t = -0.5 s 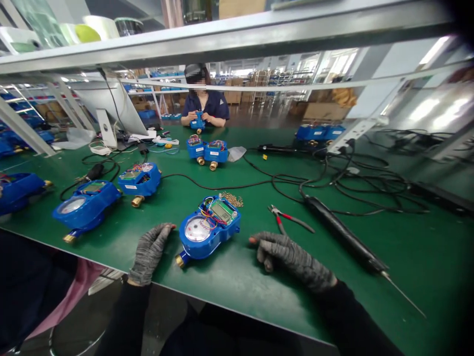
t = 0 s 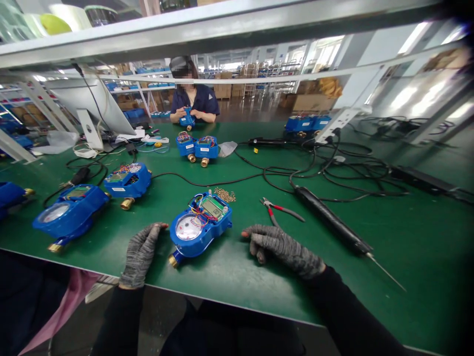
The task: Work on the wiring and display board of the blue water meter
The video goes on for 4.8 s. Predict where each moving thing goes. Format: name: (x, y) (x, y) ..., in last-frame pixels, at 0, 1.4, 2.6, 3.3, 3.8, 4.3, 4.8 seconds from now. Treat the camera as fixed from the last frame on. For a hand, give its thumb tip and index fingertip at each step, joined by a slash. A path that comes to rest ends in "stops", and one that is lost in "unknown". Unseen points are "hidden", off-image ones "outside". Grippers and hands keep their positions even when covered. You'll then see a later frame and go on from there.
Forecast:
blue water meter body: (196, 226) (209, 230) stops
LCD display board in blue holder with wires: (213, 208) (222, 191) (225, 182) (228, 184) (201, 180) (214, 175) (211, 184)
left hand: (161, 226)/(164, 223) (190, 203)/(197, 194) (198, 191)/(197, 188) (211, 202)/(203, 181) (189, 172)/(203, 172) unknown
right hand: (254, 236)/(245, 236) (226, 202)/(227, 176) (226, 191)/(226, 166) (215, 188)/(228, 167) (225, 191)/(217, 160) (211, 176)/(213, 176) (223, 179)/(219, 179)

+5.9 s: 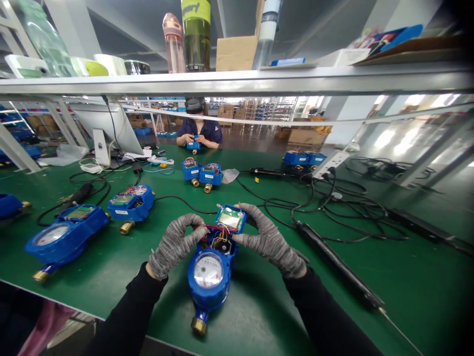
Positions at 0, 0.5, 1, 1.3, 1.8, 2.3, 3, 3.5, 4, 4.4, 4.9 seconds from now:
LCD display board in blue holder with wires: (230, 220) (240, 222) (239, 227) (238, 226) (239, 229) (243, 227) (244, 224) (237, 228) stops
left hand: (204, 228)/(202, 227) (219, 236)/(214, 237) (216, 231)/(215, 240) (208, 240)/(204, 240) (199, 240)/(199, 244) (208, 231)/(209, 236) (208, 235)/(209, 230) (205, 236)/(209, 230) (205, 231)/(207, 235) (212, 238)/(214, 235) (211, 210)/(213, 208)
right hand: (233, 238)/(237, 207) (236, 240)/(252, 215) (237, 244)/(253, 219) (236, 244)/(250, 220) (236, 247)/(251, 222) (240, 243)/(250, 221) (243, 240)/(252, 219) (236, 244)/(248, 222) (235, 248)/(249, 222) (237, 245)/(247, 222) (238, 243)/(247, 218)

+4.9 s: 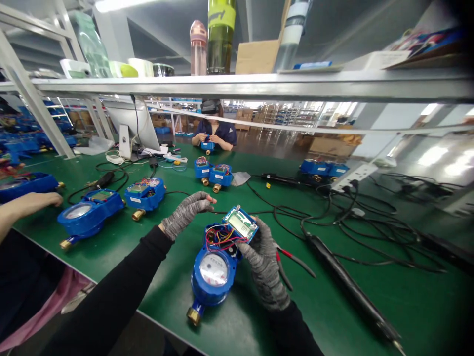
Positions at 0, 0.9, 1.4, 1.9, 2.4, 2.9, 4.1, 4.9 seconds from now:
left hand: (215, 203)/(218, 201) (229, 223)/(232, 225) (224, 225)/(225, 221) (226, 219)/(226, 229) (229, 222)/(224, 236) (226, 220)/(226, 225) (216, 218)/(219, 199) (228, 231)/(230, 205)

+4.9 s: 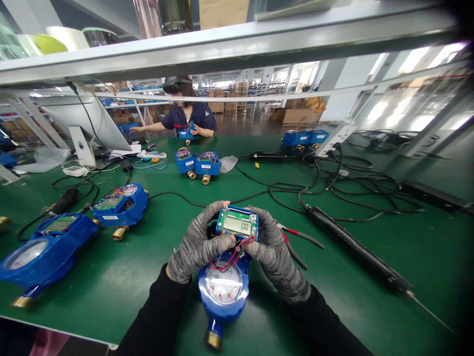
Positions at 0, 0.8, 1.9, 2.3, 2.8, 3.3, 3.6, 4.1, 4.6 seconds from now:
LCD display board in blue holder with wires: (238, 223) (235, 227) (222, 220) stops
left hand: (236, 240)/(230, 205) (239, 249)/(227, 213) (228, 237)/(213, 204) (230, 237)/(215, 204) (228, 234)/(211, 204) (230, 231)/(211, 204) (229, 233)/(210, 205) (226, 235)/(209, 206) (228, 242)/(216, 208)
right hand: (246, 244)/(249, 211) (245, 245)/(244, 209) (245, 239)/(239, 239) (241, 240)/(239, 243) (254, 235)/(253, 242) (244, 247)/(240, 244) (245, 238)/(241, 241) (248, 229)/(244, 229) (247, 227)/(247, 230)

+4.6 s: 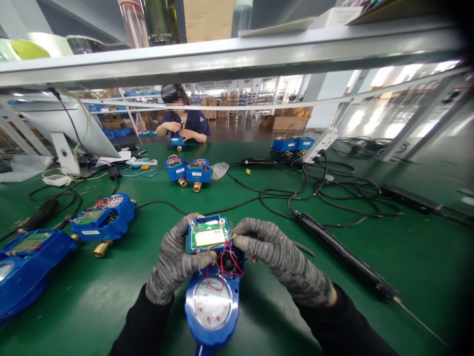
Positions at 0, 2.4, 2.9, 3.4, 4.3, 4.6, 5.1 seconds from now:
left hand: (215, 256)/(203, 220) (220, 258)/(207, 220) (218, 255)/(206, 220) (208, 245)/(196, 216) (218, 252)/(196, 221) (218, 255)/(199, 222) (213, 257)/(198, 221)
right hand: (234, 240)/(235, 243) (208, 264)/(201, 253) (223, 268)/(206, 253) (202, 251)/(199, 244) (225, 267)/(225, 228) (239, 245)/(231, 226) (228, 240)/(230, 245)

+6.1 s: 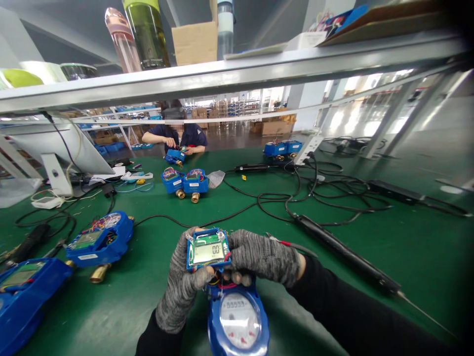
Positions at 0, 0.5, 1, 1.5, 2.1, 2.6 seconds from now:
LCD display board in blue holder with wires: (208, 250) (207, 250) (213, 252) (215, 259) (218, 260) (223, 262)
left hand: (214, 267)/(199, 233) (213, 265)/(199, 232) (223, 269)/(199, 236) (224, 271)/(201, 242) (229, 275)/(209, 244) (231, 280)/(212, 242)
right hand: (217, 263)/(217, 273) (225, 265)/(215, 259) (249, 276)/(239, 254) (237, 253)/(232, 252) (232, 250)/(227, 246) (235, 254)/(222, 248)

